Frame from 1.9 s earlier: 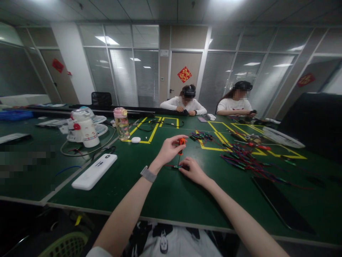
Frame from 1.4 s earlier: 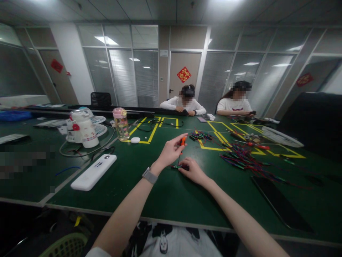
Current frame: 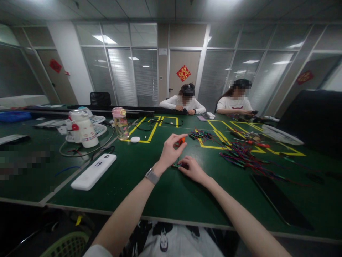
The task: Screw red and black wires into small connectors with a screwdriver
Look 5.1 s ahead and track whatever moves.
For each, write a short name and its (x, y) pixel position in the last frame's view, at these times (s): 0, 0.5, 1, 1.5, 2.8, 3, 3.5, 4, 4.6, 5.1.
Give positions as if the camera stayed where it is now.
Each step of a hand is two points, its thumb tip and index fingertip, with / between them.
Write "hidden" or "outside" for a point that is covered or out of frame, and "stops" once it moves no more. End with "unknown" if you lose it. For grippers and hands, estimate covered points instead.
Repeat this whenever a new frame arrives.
left hand: (185, 144)/(188, 135) (185, 145)/(186, 138) (185, 145)/(187, 135) (183, 145)/(186, 135) (180, 138)/(184, 134) (180, 139)/(183, 132) (183, 140)/(185, 133) (183, 141)/(186, 135) (185, 142)/(186, 138) (182, 140)/(183, 136)

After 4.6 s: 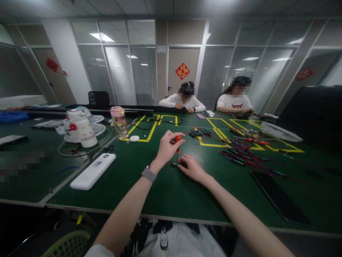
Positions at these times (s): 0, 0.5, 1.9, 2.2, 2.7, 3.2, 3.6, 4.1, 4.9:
left hand: (184, 140)/(185, 136) (181, 138)/(182, 135) (178, 136)/(178, 130) (178, 137)/(181, 129) (179, 137)/(183, 129) (184, 141)/(186, 135) (182, 139)/(188, 133) (182, 140)/(187, 132) (179, 137)/(183, 132)

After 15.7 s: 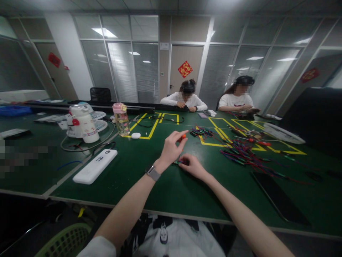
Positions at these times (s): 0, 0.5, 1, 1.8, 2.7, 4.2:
orange-handled screwdriver: (182, 144) (179, 146) (180, 145) (180, 145) (170, 143) (166, 148)
left hand: (185, 138)/(190, 132) (185, 138)/(186, 133) (185, 139)/(188, 133) (185, 138)/(187, 131) (169, 133)/(168, 129) (162, 139)/(161, 137)

